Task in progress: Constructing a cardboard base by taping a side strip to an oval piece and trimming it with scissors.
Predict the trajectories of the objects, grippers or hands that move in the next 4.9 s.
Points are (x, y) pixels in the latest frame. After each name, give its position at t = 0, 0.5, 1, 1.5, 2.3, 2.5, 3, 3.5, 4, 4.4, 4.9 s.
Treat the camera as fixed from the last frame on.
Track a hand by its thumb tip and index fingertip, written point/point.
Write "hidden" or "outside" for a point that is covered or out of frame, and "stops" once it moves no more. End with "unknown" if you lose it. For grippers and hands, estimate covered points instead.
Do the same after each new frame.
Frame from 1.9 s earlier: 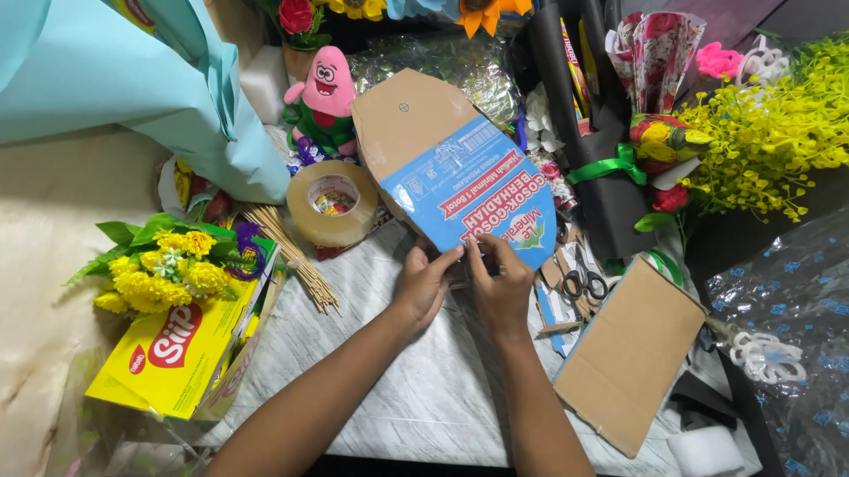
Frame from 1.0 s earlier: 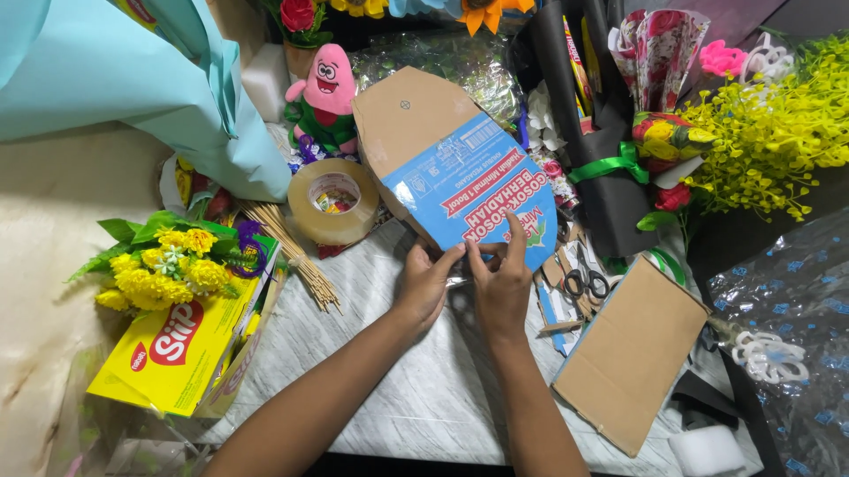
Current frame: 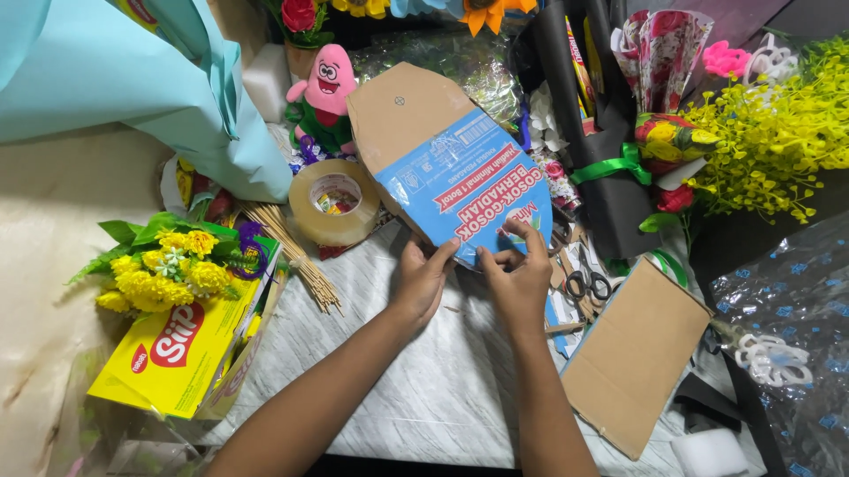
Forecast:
right hand: (482, 250)/(507, 223) (476, 243)/(493, 231) (472, 240)/(495, 232) (487, 252)/(484, 237) (472, 273)/(470, 260) (476, 266)/(471, 250) (471, 270)/(471, 240) (466, 274)/(469, 233) (454, 279)/(445, 275) (447, 285)/(449, 296) (471, 263)/(465, 255)

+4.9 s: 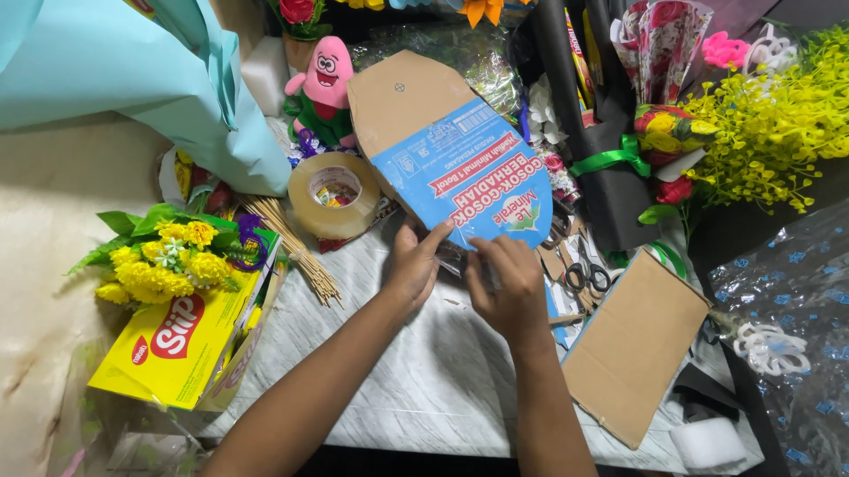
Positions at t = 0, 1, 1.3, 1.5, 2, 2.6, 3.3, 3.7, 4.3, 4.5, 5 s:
left hand: (456, 224)/(434, 210) (454, 222)/(434, 211) (451, 217)/(431, 206) (455, 214)/(434, 202) (433, 211)/(433, 202) (456, 212)/(458, 203) (457, 212)/(458, 203) (454, 211)/(456, 207) (455, 211)/(453, 206) stops
right hand: (471, 254)/(465, 245) (485, 261)/(459, 244) (486, 260)/(465, 237) (473, 265)/(453, 233) (470, 250)/(467, 220) (486, 246)/(479, 223) (471, 250)/(468, 221) (472, 252)/(459, 228) (470, 253)/(450, 243) (466, 262)/(458, 231) (481, 255)/(464, 236)

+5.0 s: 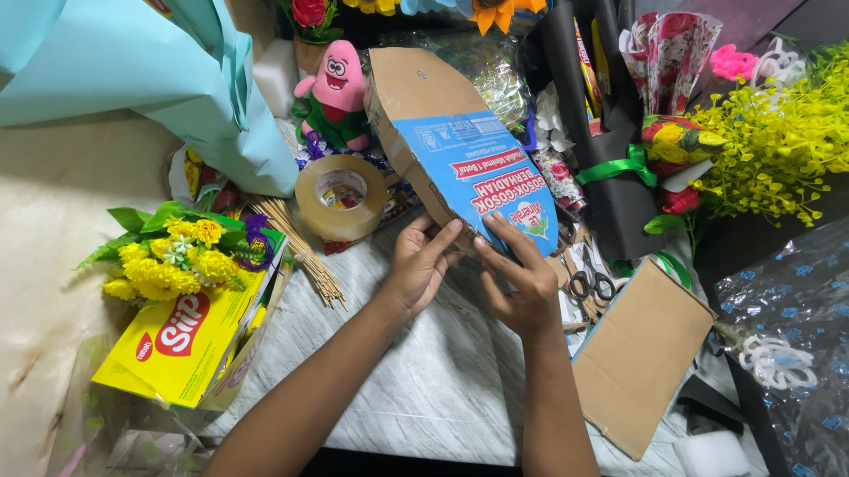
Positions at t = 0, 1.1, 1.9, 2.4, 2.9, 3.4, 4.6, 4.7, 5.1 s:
left hand: (460, 219)/(458, 205) (460, 215)/(458, 206) (462, 219)/(460, 207) (461, 219)/(459, 205) (460, 237)/(459, 215) (448, 244)/(444, 227) (463, 234)/(459, 223) (464, 233)/(460, 221) (459, 240)/(457, 221)
right hand: (486, 261)/(471, 241) (474, 265)/(459, 256) (469, 250)/(487, 249) (477, 263)/(494, 213) (490, 258)/(512, 212) (484, 258)/(497, 217) stops

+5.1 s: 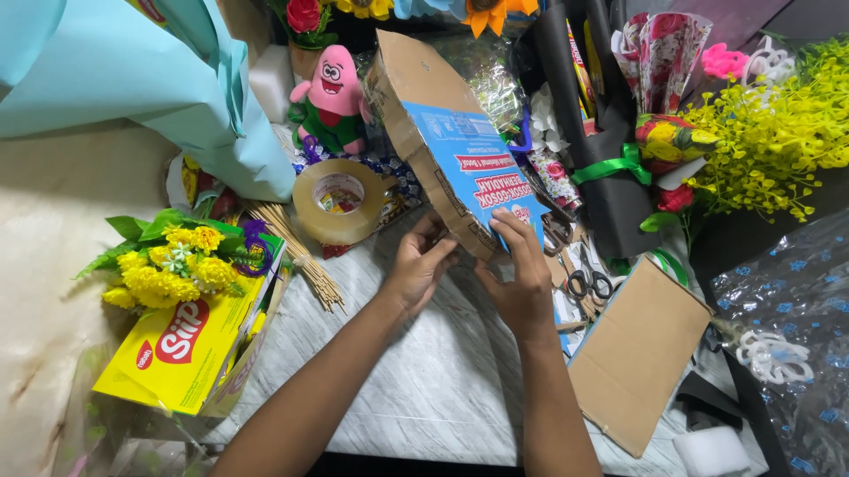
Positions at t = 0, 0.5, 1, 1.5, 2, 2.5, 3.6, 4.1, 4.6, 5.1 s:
oval cardboard tray: (452, 146) (458, 143) (460, 142) (455, 145) (452, 152) (448, 159) (446, 167) (462, 169) (518, 136) (447, 170)
left hand: (456, 242)/(453, 223) (452, 244)/(462, 229) (479, 253)/(472, 240) (476, 250)/(478, 245) (474, 242)/(460, 233) (466, 232)/(456, 231) (428, 223)/(406, 225) (427, 232)/(415, 221) (458, 235)/(422, 191) (386, 228)/(428, 202)
right hand: (480, 256)/(489, 219) (486, 253)/(500, 217) (478, 251)/(495, 218) (478, 253)/(491, 220) (470, 255)/(475, 226) (465, 260)/(465, 231) (528, 228)/(572, 208) (510, 227)/(518, 226) (533, 241)/(593, 207) (449, 271)/(436, 237)

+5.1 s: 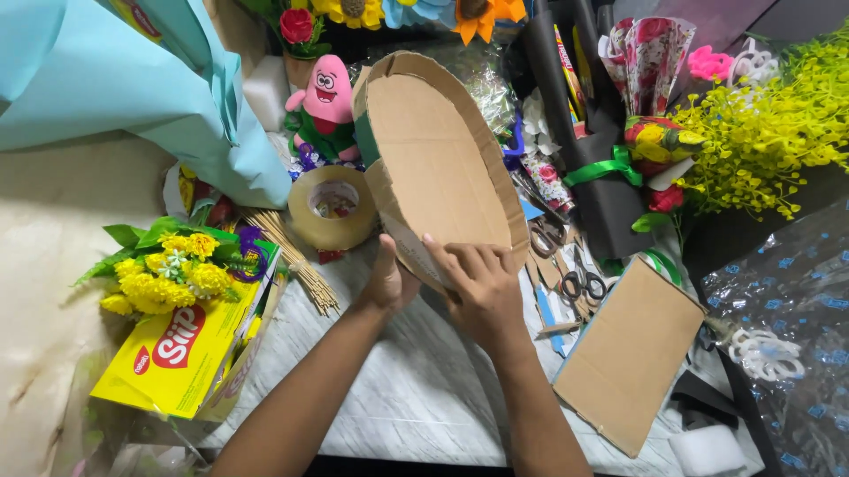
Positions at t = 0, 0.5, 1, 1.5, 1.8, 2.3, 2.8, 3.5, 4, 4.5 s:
oval cardboard tray: (438, 172) (455, 167) (456, 163) (465, 175) (478, 210) (477, 215) (475, 213) (474, 212) (481, 222) (477, 221)
left hand: (379, 231)/(421, 205) (401, 244)/(421, 212) (400, 201)/(362, 202) (402, 201)/(377, 166) (404, 218)/(389, 162) (406, 218)/(403, 167) (392, 212)/(392, 163) (406, 213)/(402, 169) (407, 220)/(408, 171) (394, 212)/(389, 164)
right hand: (441, 272)/(427, 239) (537, 233)/(582, 205) (508, 240)/(529, 212) (535, 233)/(548, 204) (539, 257)/(561, 222) (536, 253)/(555, 224) (531, 251)/(551, 225) (541, 240)/(552, 228) (567, 225)/(573, 197) (552, 227)/(548, 210)

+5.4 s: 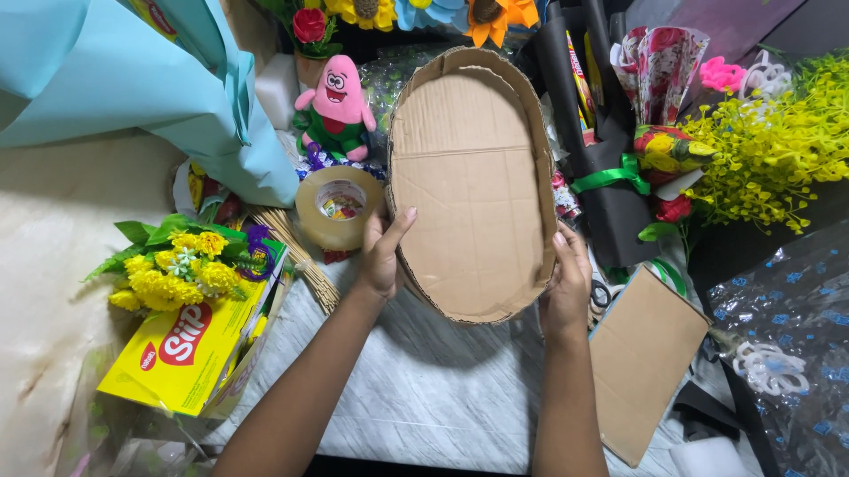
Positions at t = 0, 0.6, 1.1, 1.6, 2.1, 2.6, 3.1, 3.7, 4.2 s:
oval cardboard tray: (471, 186) (475, 190) (474, 195) (467, 221) (467, 234) (468, 229) (464, 231) (436, 244) (434, 225)
small black-handled scissors: (597, 290) (597, 290) (597, 290) (597, 290) (597, 290) (597, 290) (597, 290) (586, 266) (576, 278)
left hand: (417, 204)/(405, 184) (414, 202)/(388, 190) (399, 200)/(387, 173) (401, 188)/(367, 171) (376, 192)/(370, 165) (371, 204)/(381, 164) (388, 214)/(377, 163) (351, 199)/(344, 156) (338, 198)/(325, 160)
right hand: (559, 235)/(553, 221) (567, 247)/(560, 234) (561, 245)/(548, 230) (560, 245)/(543, 239) (567, 258)/(556, 249) (540, 242)/(552, 232) (535, 245)/(544, 239) (585, 271)/(589, 252) (580, 295)/(594, 271)

